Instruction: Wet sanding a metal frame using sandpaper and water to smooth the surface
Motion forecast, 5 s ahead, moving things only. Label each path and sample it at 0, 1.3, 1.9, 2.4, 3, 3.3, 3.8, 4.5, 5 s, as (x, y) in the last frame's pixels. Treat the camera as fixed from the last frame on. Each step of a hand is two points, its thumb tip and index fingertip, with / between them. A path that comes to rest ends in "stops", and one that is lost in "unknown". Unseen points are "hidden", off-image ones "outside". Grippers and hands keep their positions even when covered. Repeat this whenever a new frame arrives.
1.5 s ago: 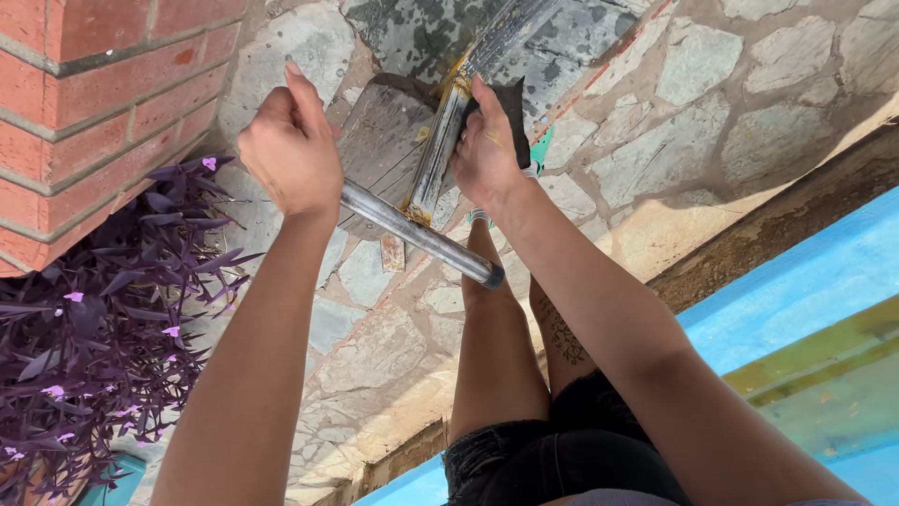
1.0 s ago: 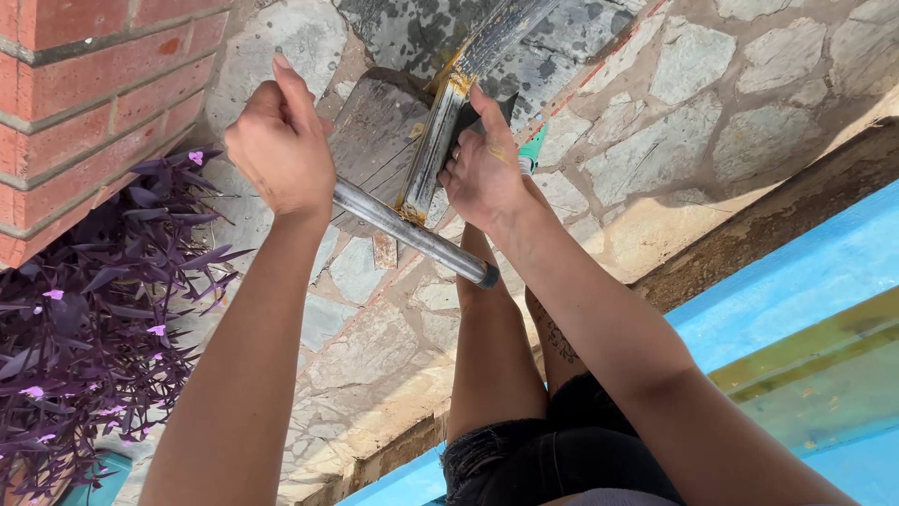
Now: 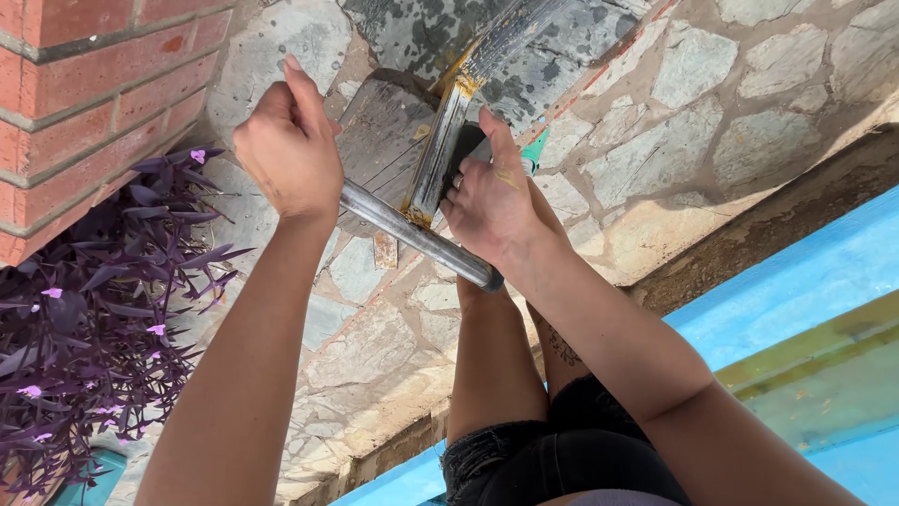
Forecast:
black sandpaper sheet: (466, 149) (475, 138) (497, 130) (515, 112) (521, 118) (494, 104) (515, 119) (484, 113) (483, 122)
left hand: (292, 68)/(322, 126) (337, 72)/(327, 129) (366, 94)/(339, 122) (354, 87)/(330, 124) (359, 91)/(332, 127) (357, 90)/(330, 127) (354, 89)/(330, 128) (346, 86)/(328, 128) (342, 81)/(326, 126)
right hand: (485, 117)/(430, 140) (467, 129)/(431, 131) (480, 119)/(456, 111) (498, 84)/(451, 98) (495, 59)/(470, 79) (495, 58)/(478, 80) (485, 72)/(460, 78) (503, 75)/(470, 116) (487, 95)/(438, 111)

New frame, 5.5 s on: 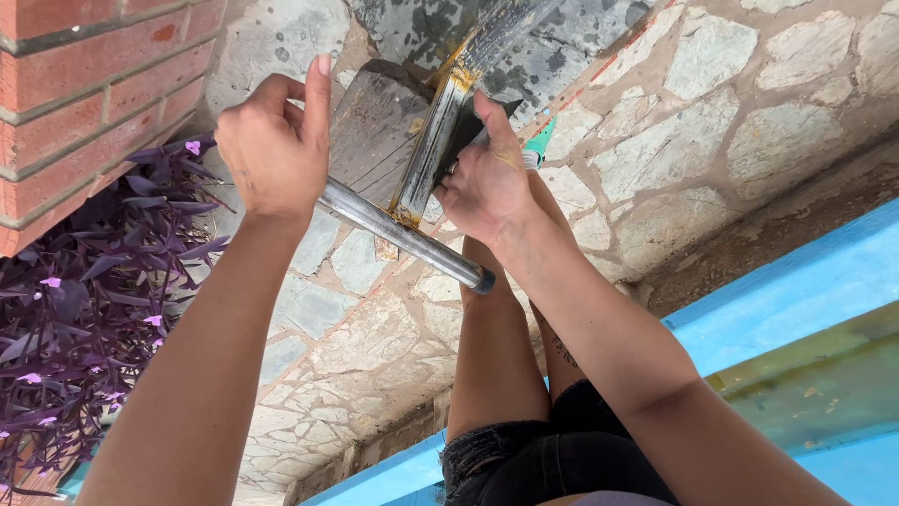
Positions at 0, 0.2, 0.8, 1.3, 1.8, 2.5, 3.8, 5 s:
black sandpaper sheet: (472, 131) (469, 144) (478, 132) (484, 110) (523, 109) (508, 106) (474, 139) (484, 117)
left hand: (328, 71)/(314, 116) (327, 72)/(313, 119) (327, 69)/(314, 119) (325, 69)/(313, 120) (320, 70)/(308, 124) (310, 70)/(316, 117) (292, 62)/(313, 98) (301, 63)/(330, 100)
right hand: (477, 103)/(430, 133) (471, 117)/(423, 123) (433, 135)/(419, 137) (490, 94)/(470, 109) (482, 66)/(443, 76) (451, 134)/(449, 109) (424, 192)/(403, 172) (462, 152)/(444, 129)

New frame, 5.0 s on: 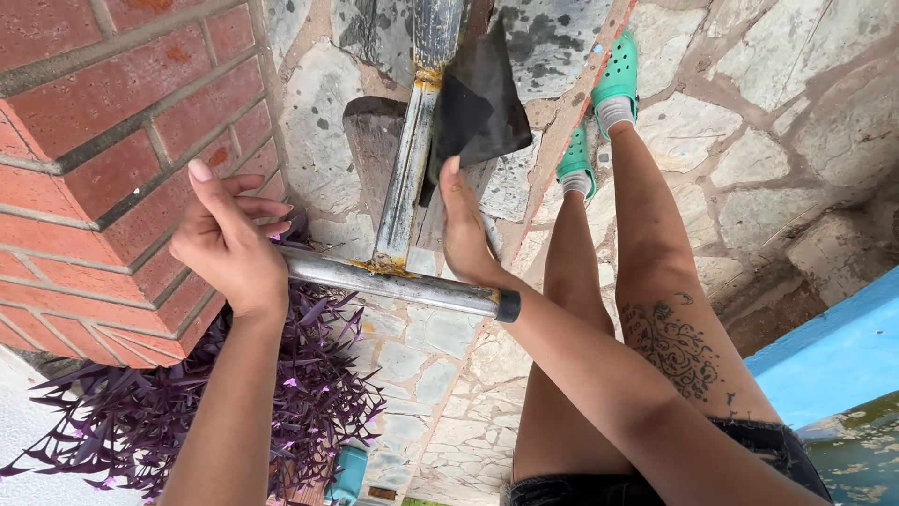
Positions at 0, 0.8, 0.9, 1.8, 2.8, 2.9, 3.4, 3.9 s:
black sandpaper sheet: (478, 107) (487, 104) (463, 136) (451, 184) (451, 173) (449, 194) (527, 170) (750, 125)
left hand: (204, 170)/(271, 181) (192, 174)/(266, 180) (193, 173)/(268, 181) (203, 170)/(273, 180) (192, 166)/(264, 174) (195, 164)/(266, 174) (201, 153)/(265, 175) (228, 132)/(266, 163)
right hand: (457, 161)/(447, 138) (436, 164)/(447, 131) (436, 203)/(447, 184) (434, 240)/(413, 220) (441, 229)/(417, 238) (462, 219)/(436, 232) (585, 154)/(570, 176) outside/(846, 132)

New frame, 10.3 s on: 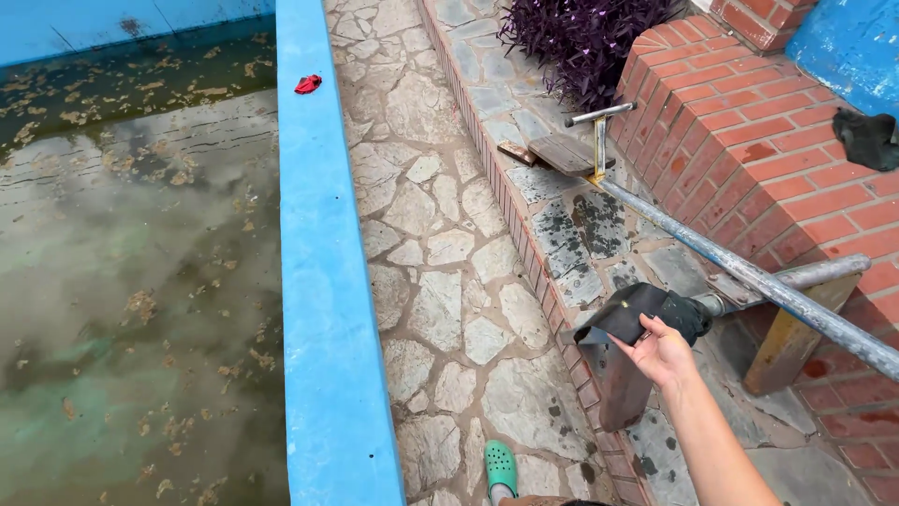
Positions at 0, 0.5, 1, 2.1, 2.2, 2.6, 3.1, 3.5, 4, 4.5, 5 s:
black sandpaper sheet: (622, 315) (593, 201) (599, 184) (582, 187) (598, 171) (622, 137) (597, 150) (594, 155) (598, 158) (592, 163) (599, 154)
right hand: (642, 315)/(638, 305) (603, 202)/(605, 198) (609, 183)/(609, 183) (585, 189)/(589, 187) (596, 172)/(600, 173) (632, 118)/(618, 148) (620, 154)/(611, 155) (623, 158)/(607, 162) (626, 160)/(612, 166) (619, 168)/(600, 176) (627, 164)/(609, 165)

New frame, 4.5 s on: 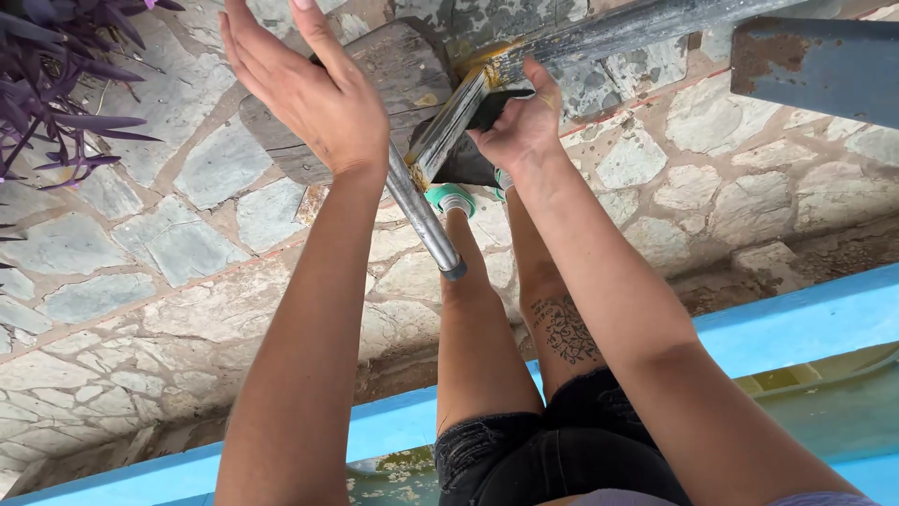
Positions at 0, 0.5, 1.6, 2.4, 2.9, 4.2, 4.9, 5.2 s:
black sandpaper sheet: (480, 129) (481, 131) (467, 155) (495, 119) (489, 146) (499, 194) (419, 199) (403, 167)
left hand: (297, 11)/outside (243, 50)/(234, 32) (251, 45)/(262, 29) (255, 49)/(266, 31) (258, 51)/(272, 29) (347, 152)/(351, 128) (419, 192)/(450, 205) (323, 159)/(436, 82)
right hand: (521, 61)/(482, 81) (535, 47)/(478, 72) (528, 72)/(451, 101) (423, 184)/(452, 129) (438, 170)/(459, 137) (527, 200)/(515, 172) (541, 39)/(537, 50) (333, 70)/outside

